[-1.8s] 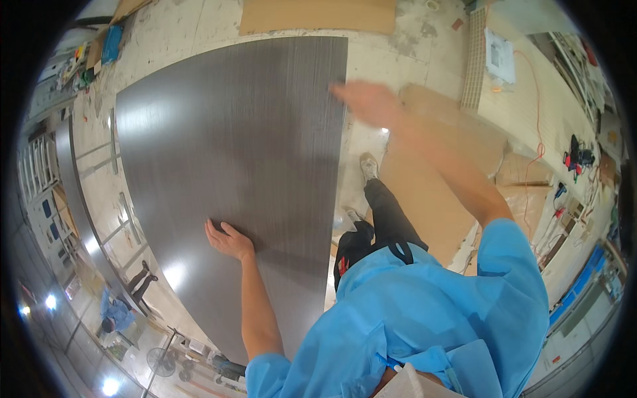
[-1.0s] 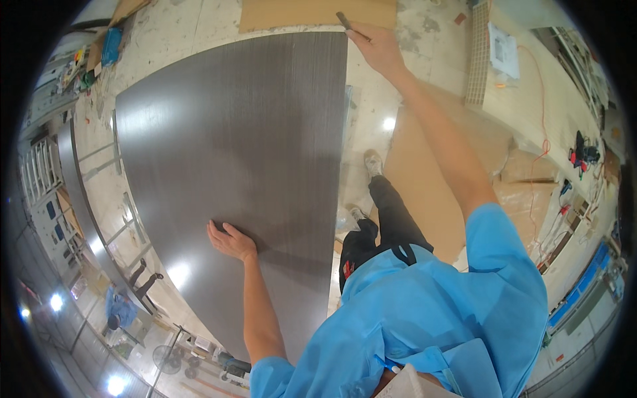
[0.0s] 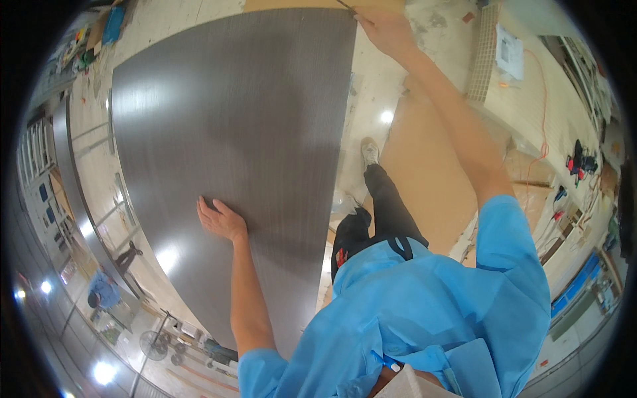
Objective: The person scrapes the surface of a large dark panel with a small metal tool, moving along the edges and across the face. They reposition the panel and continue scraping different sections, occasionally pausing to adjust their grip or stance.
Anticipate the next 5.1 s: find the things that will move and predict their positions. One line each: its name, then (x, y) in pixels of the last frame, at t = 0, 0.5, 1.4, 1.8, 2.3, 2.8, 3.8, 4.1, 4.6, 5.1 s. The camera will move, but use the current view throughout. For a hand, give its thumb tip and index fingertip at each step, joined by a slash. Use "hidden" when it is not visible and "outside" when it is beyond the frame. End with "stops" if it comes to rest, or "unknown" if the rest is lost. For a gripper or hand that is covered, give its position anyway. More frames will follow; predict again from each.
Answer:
small flat metal scraper blade: (349, 8) (325, 188) (333, 175) (320, 245) (330, 173) (346, 115) (316, 266) (331, 193) (326, 232) (322, 263)
left hand: (216, 200)/(200, 197) (215, 198)/(200, 195) (228, 196)/(212, 189) (263, 252)/(250, 244) (263, 253)/(250, 245) (262, 252)/(249, 244) (260, 303)/(249, 298) stops
right hand: (361, 19)/(358, 16) (340, 195)/(329, 187) (340, 181)/(332, 172) (334, 246)/(320, 244) (341, 185)/(330, 172) (353, 129)/(349, 113) (326, 270)/(317, 263) (334, 201)/(332, 193) (331, 259)/(319, 255) (326, 265)/(321, 262)

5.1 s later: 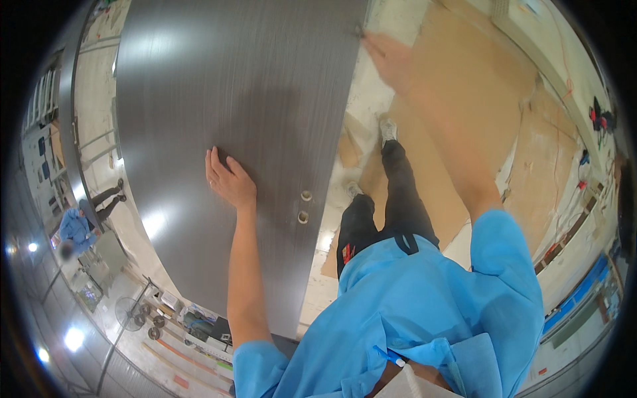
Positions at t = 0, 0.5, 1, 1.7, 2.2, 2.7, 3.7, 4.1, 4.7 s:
small flat metal scraper blade: (359, 32) (316, 218) (334, 113) (320, 189) (312, 232) (331, 162) (326, 175) (309, 259) (308, 257)
left hand: (230, 158)/(214, 148) (240, 220)/(225, 210) (238, 245)/(224, 237) (237, 245)/(223, 238) (240, 237)/(226, 229) (245, 287)/(234, 281) (245, 287)/(234, 282) (245, 283)/(234, 278) (253, 304)/(244, 298)
right hand: (365, 44)/(358, 27) (331, 208)/(316, 202) (349, 122)/(336, 108) (358, 69)/(358, 63) (321, 233)/(314, 230) (339, 172)/(332, 159) (331, 181)/(331, 170) (315, 261)/(311, 258) (315, 262)/(308, 257)

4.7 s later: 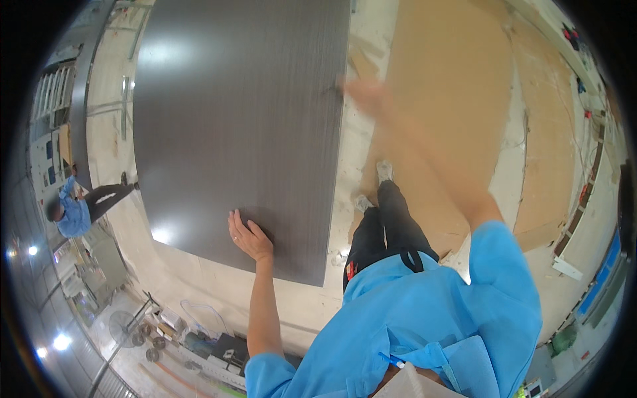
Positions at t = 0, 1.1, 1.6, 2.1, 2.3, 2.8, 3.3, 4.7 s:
small flat metal scraper blade: (337, 87) (345, 49) (329, 192) (333, 143) (330, 185) (330, 189) (339, 176) (405, 216)
left hand: (249, 222)/(235, 211) (250, 221)/(236, 210) (250, 213)/(235, 203) (251, 209)/(236, 199) (251, 208)/(237, 198) (253, 230)/(239, 216) (254, 232)/(239, 220) (328, 224)/(325, 204)
right hand: (349, 97)/(338, 87) (351, 53)/(349, 48) (338, 194)/(330, 185) (342, 157)/(335, 147) (340, 190)/(331, 184) (339, 198)/(329, 191) (344, 186)/(337, 174) (402, 228)/(401, 223)

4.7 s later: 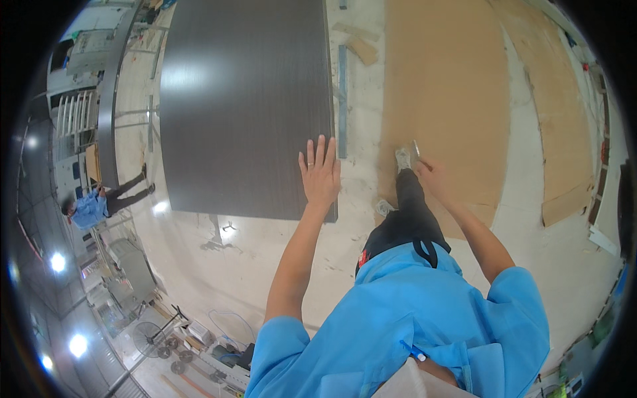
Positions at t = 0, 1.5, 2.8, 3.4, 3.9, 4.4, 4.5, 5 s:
small flat metal scraper blade: (417, 151) (335, 231) (410, 187) (455, 101) (426, 40) outside outside outside
left hand: (338, 162)/(331, 139) (341, 289)/(333, 281) (347, 208)/(341, 216) (328, 127)/(322, 108) (325, 27)/(321, 14) outside outside outside
right hand: (417, 165)/(416, 161) (351, 225)/(333, 223) (410, 197)/(411, 196) (450, 102)/(450, 101) (421, 43)/(421, 46) outside outside outside

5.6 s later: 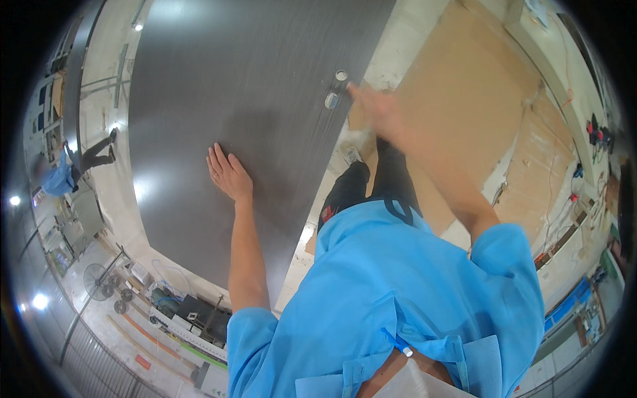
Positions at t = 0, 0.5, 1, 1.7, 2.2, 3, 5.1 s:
small flat metal scraper blade: (344, 88) (338, 92) (385, 15) (367, 90) outside (362, 52) outside
left hand: (231, 156)/(216, 145) (228, 155)/(214, 144) (228, 159)/(213, 148) (322, 123)/(316, 96) (372, 41)/(370, 20) (275, 30)/(257, 24) outside
right hand: (361, 104)/(347, 86) (350, 104)/(341, 94) (387, 25)/(384, 11) (377, 100)/(374, 90) outside (380, 50)/(363, 38) outside

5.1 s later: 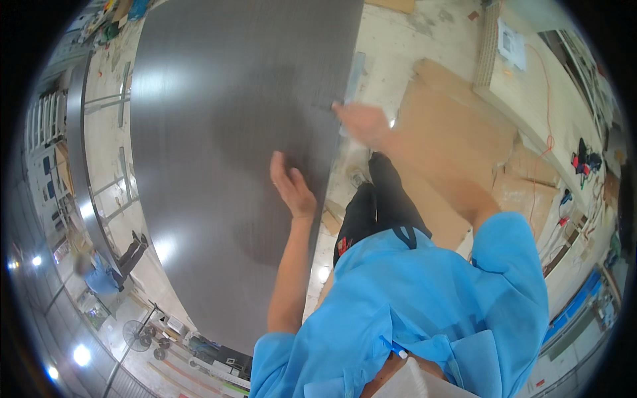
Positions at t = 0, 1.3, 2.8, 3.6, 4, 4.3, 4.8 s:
small flat metal scraper blade: (328, 107) (342, 71) outside outside outside outside outside
left hand: (293, 170)/(277, 155) (252, 173)/(234, 166) outside outside outside/(381, 13) outside outside
right hand: (346, 114)/(336, 102) (350, 83)/(342, 71) outside outside outside outside outside

